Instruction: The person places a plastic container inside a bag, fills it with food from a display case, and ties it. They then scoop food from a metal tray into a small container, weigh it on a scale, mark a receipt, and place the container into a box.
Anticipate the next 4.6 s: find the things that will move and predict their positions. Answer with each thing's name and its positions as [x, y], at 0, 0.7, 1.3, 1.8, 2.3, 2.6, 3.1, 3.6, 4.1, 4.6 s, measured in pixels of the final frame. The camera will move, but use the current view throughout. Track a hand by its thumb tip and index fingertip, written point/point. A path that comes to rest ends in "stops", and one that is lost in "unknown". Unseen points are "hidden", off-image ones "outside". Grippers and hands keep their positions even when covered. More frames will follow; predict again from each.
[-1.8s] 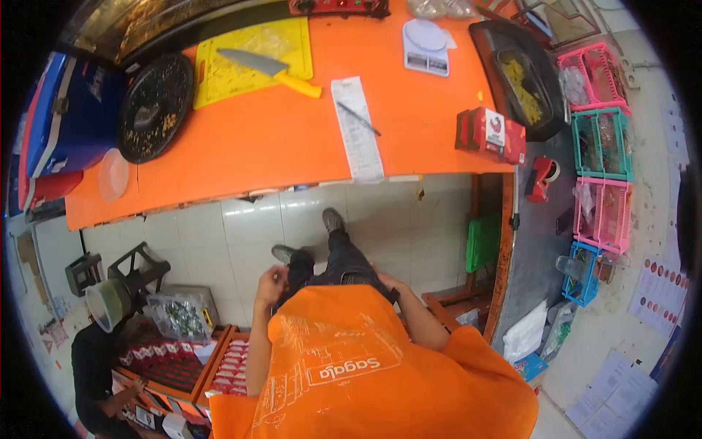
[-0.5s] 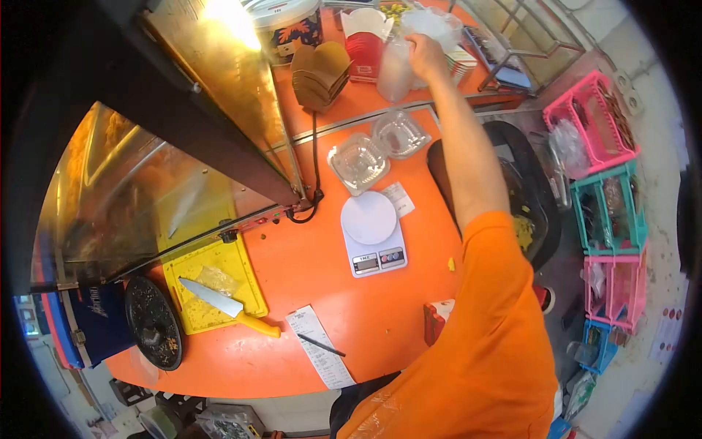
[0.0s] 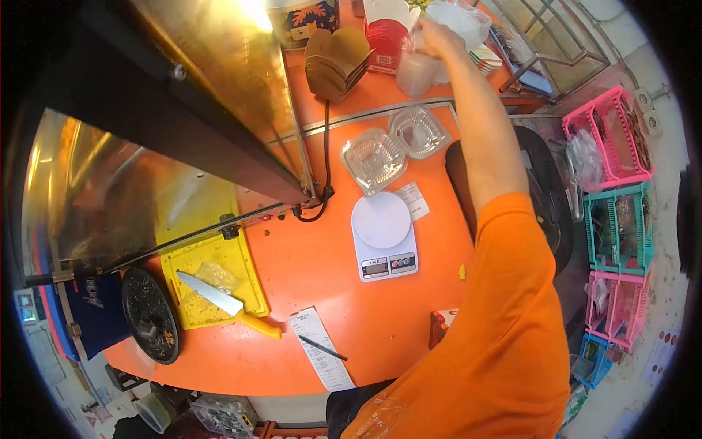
tall stack of translucent plastic lids and tubs: [416, 72] [397, 123] [538, 387] outside [233, 398] [222, 398] [214, 414] [207, 431] [214, 417] [215, 397]
clear plastic sleeve bag: [417, 66] [400, 118] [551, 374] outside [234, 395] [221, 395] [212, 411] [203, 428] [212, 416] [215, 397]
short stack of clear plastic tubs: hidden [415, 102] [668, 222] outside [253, 386] [283, 369] outside hidden hidden hidden
small clear square container: hidden hidden hidden hidden hidden hidden hidden [197, 403] [207, 392] [217, 382]
left hand: [312, 428]/[316, 427] [310, 424]/[312, 420] [355, 397]/[308, 358] outside/[277, 428] [244, 398]/[211, 390] [240, 406]/[194, 384] outside [195, 407]/[182, 393] [229, 371]/[207, 363] [235, 395]/[201, 379]
right hand: [410, 47]/[418, 26] [408, 112]/[420, 80] unknown

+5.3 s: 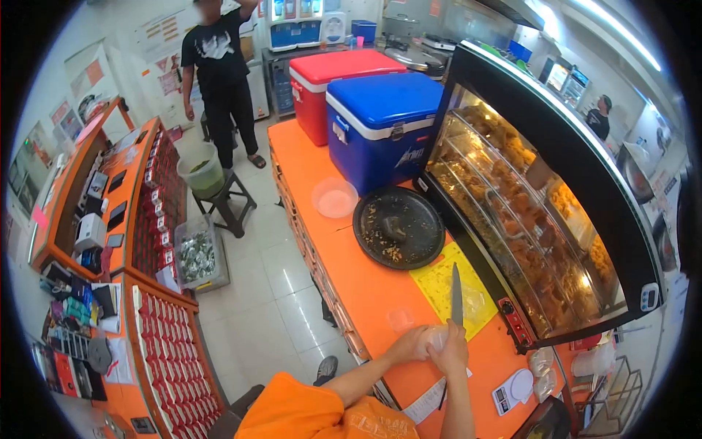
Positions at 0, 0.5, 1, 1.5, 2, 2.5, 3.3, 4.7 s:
tall stack of translucent plastic lids and tubs: [434, 341] [443, 347] [443, 351] [466, 372] [432, 354] [441, 354] [428, 357] [439, 346]
clear plastic sleeve bag: [434, 341] [443, 347] [443, 351] [466, 372] [432, 354] [443, 352] [434, 354] [497, 364]
left hand: [431, 352]/[433, 326] [441, 355]/[444, 327] [427, 360]/[434, 338] [458, 365]/[473, 336] [441, 361]/[447, 354] [449, 342]/[453, 331] [426, 372]/[431, 335] [434, 362]/[446, 326]
right hand: [430, 344]/[452, 319] [433, 351]/[458, 329] [437, 352]/[463, 333] [485, 380]/[479, 366] [426, 354]/[422, 348] [434, 358]/[453, 341] [449, 340]/[451, 339] [551, 324]/[555, 315]

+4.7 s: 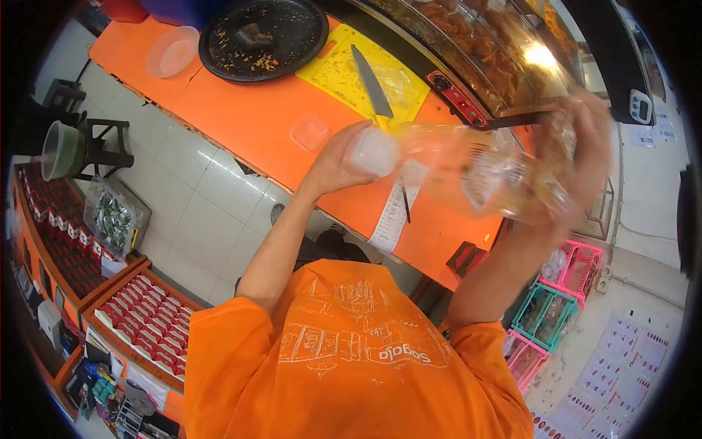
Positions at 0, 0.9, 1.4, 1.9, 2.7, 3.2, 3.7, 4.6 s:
clear plastic sleeve bag: [483, 170] [386, 163] [411, 188] [406, 188] [400, 188] [402, 189] [409, 181] [445, 181]
left hand: [376, 177]/[369, 121] [371, 178]/[373, 126] [373, 179]/[373, 126] [373, 175]/[371, 124] [373, 171]/[370, 120] [375, 174]/[372, 123] [378, 178]/[372, 123] [392, 168]/[384, 109]
right hand: [564, 101]/[563, 85] [373, 173]/[385, 125] [377, 175]/[381, 124] [372, 173]/[375, 122] [372, 168]/[373, 119] [365, 168]/[380, 120] [372, 163]/[383, 124] [487, 136]/[442, 109]

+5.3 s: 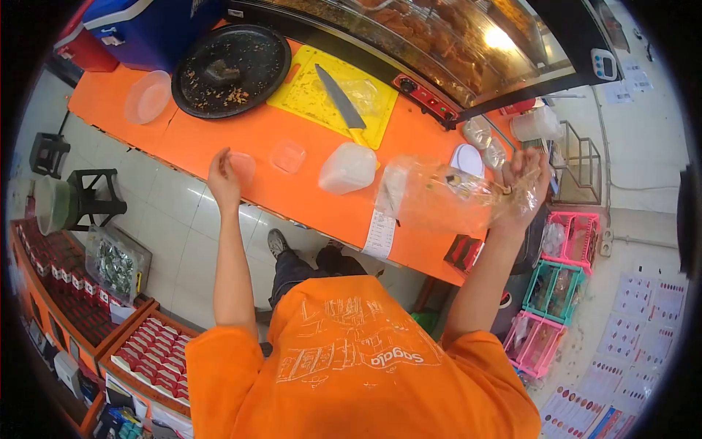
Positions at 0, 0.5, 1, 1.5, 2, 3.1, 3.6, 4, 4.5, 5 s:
tall stack of translucent plastic lids and tubs: [348, 169] [348, 169] [348, 169] [348, 169] [348, 169] [355, 170] [353, 168] [359, 161] stops
clear plastic sleeve bag: [455, 195] [407, 148] [330, 94] [351, 101] [339, 132] [342, 143] [360, 128] [363, 130] [353, 125] [358, 119]
small clear square lid: [241, 169] [238, 132] stops
left hand: [227, 155]/[225, 146] [350, 150]/[348, 146] [346, 147]/[345, 138] [339, 154]/[335, 135] [327, 153]/[324, 140] [334, 171]/[324, 158] [333, 173]/[317, 138] [359, 173]/[351, 130] [348, 182]/[335, 164] [363, 189]/[338, 115]
right hand: [547, 154]/[528, 149] [485, 99]/[473, 99] [396, 155]/[387, 145] [381, 161]/[376, 178] [370, 170]/[365, 183] [378, 182]/[366, 183] [367, 185]/[370, 180] [358, 176]/[374, 147] [362, 179]/[376, 166] [364, 189]/[372, 178]

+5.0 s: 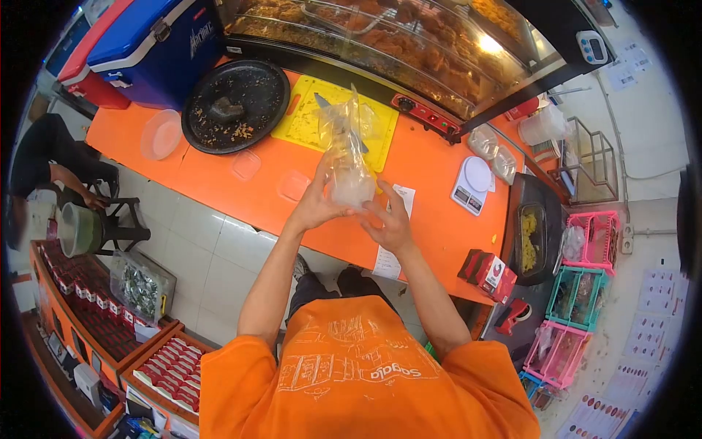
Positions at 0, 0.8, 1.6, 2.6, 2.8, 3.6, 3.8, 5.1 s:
tall stack of translucent plastic lids and tubs: [352, 188] [356, 187] [354, 199] [352, 178] [382, 192] [551, 148] [531, 124] [517, 118]
clear plastic sleeve bag: [348, 148] [356, 143] [373, 180] [353, 186] [388, 190] [561, 149] [539, 123] [522, 117]
small clear square container: [294, 187] [294, 187] [294, 187] [294, 187] [294, 187] [294, 187] [294, 187] [370, 203]
left hand: [357, 215]/[330, 146] [354, 207]/[350, 165] [352, 215]/[345, 177] [360, 224]/[354, 227] [391, 186]/[380, 195] [464, 230]/[462, 227] [370, 293]/[361, 290] [370, 212]/[371, 207]
right hand: [362, 214]/[368, 204] [342, 204]/[362, 164] [341, 223]/[348, 185] [360, 227]/[373, 211] [396, 203]/[413, 182] [570, 143]/[576, 141] [545, 113]/[551, 111] [488, 228]/[492, 218]

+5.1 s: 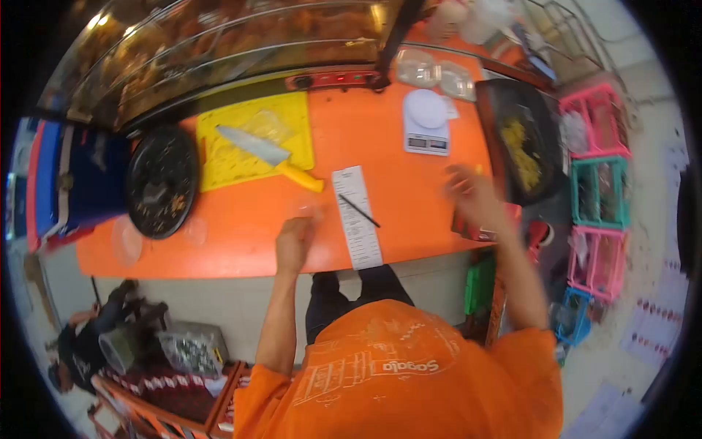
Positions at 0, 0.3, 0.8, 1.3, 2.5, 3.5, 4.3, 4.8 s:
small clear square container: [308, 214] [432, 138] [405, 132] stops
white digital kitchen scale: [426, 122] [426, 122] [410, 138] [401, 148] stops
sliding glass display case door: [137, 66] [137, 66] [137, 66] [137, 66] [135, 61] outside stops
left hand: [311, 224]/[311, 218] [419, 162]/[428, 144] [405, 114]/[389, 104] [360, 164]/[331, 148] [100, 110]/[93, 105] [91, 30]/[98, 23] [92, 30]/[97, 20] [72, 45]/[81, 36]
right hand: [446, 188]/[448, 171] [433, 142]/[430, 145] [418, 123]/[435, 117] [409, 167]/[424, 159] [126, 166]/[131, 159] [74, 59]/[79, 56] [94, 31]/[97, 25] unknown

